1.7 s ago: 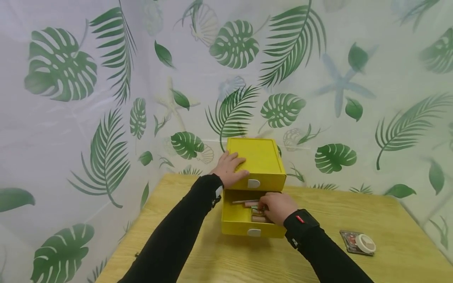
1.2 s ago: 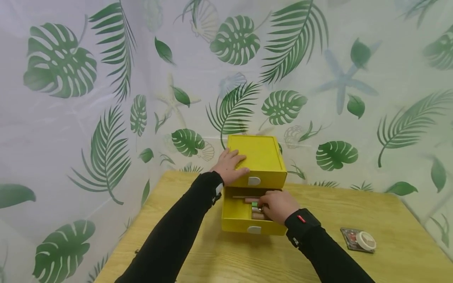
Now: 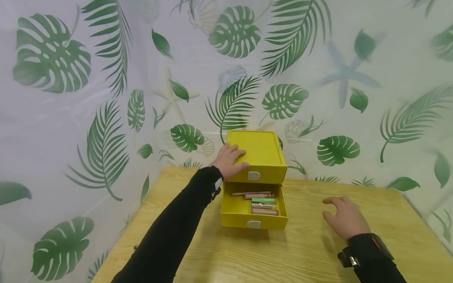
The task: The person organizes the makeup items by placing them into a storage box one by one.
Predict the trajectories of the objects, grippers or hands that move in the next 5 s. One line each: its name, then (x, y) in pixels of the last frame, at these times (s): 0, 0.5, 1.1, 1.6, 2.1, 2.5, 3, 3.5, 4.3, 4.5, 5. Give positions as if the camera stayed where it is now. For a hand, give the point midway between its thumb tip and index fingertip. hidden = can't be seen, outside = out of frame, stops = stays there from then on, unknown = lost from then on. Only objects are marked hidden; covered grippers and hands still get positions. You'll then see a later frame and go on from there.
yellow drawer with lipsticks and pencils: (254, 211) (254, 211) (254, 211) (254, 211) (254, 211) (254, 211) (254, 211) (254, 206) (253, 191) stops
round white compact: (365, 235) (363, 233) (349, 225) (296, 203) (263, 207) (263, 206) (250, 228) (250, 226) (251, 209) (250, 208) hidden
right hand: (322, 201) (354, 224) (341, 213) (292, 196) (266, 199) (265, 199) (254, 218) (254, 216) (253, 202) (254, 199) (258, 208)

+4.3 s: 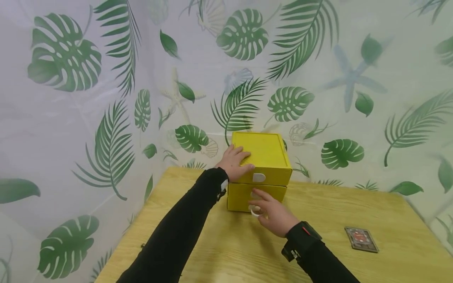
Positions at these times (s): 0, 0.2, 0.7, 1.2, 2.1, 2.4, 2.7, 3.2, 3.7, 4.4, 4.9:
yellow drawer with white pull tab: (244, 205) (244, 205) (244, 205) (250, 205) (254, 215) (255, 220) stops
round white compact: (256, 211) (256, 210) hidden hidden hidden hidden hidden (306, 242) (361, 233) (365, 260) (366, 259)
right hand: (257, 203) (258, 201) (262, 209) (259, 205) (261, 221) (261, 229) (262, 235) (301, 232) (349, 222) (347, 226) (356, 246)

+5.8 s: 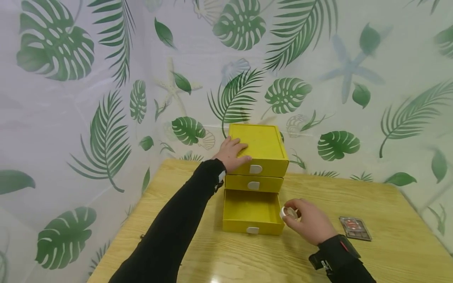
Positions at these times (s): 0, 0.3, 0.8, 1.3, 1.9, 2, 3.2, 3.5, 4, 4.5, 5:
round white compact: (289, 213) (260, 210) (235, 205) (235, 207) (235, 210) (235, 212) (237, 218) stops
small red patterned makeup case: (355, 226) (355, 226) (355, 226) (355, 226) (355, 226) (355, 226) (355, 226) (351, 225) (346, 223) (326, 218) (263, 213)
right hand: (285, 205) (261, 203) (238, 200) (238, 201) (238, 204) (238, 204) (289, 202) (327, 206) (340, 215) (315, 208) (263, 205)

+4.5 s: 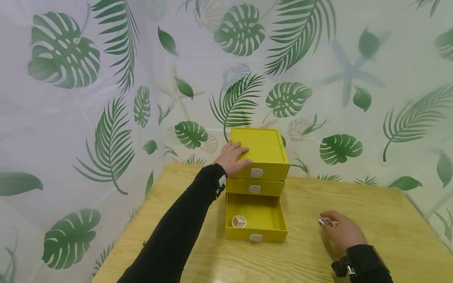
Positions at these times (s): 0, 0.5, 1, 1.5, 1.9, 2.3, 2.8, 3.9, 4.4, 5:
small red patterned makeup case: (327, 222) (262, 216) (255, 218) (253, 221) stops
dark eyeshadow palette: (340, 227) (340, 227) (340, 227) (340, 227) (340, 227) (340, 227) (333, 228) (301, 220) (262, 217) (254, 214)
right hand: (317, 212) (264, 208) (256, 212) (255, 213) (256, 212) (265, 202) (327, 212) (302, 214) (267, 210) (257, 206)

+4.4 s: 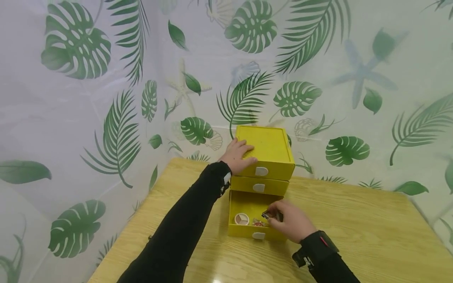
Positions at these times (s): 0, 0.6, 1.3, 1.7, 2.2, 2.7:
dark eyeshadow palette: (271, 216) (260, 213) (261, 214) (262, 212) (265, 209) (265, 209)
right hand: (271, 209) (261, 205) (262, 203) (265, 207) (264, 230) (258, 222)

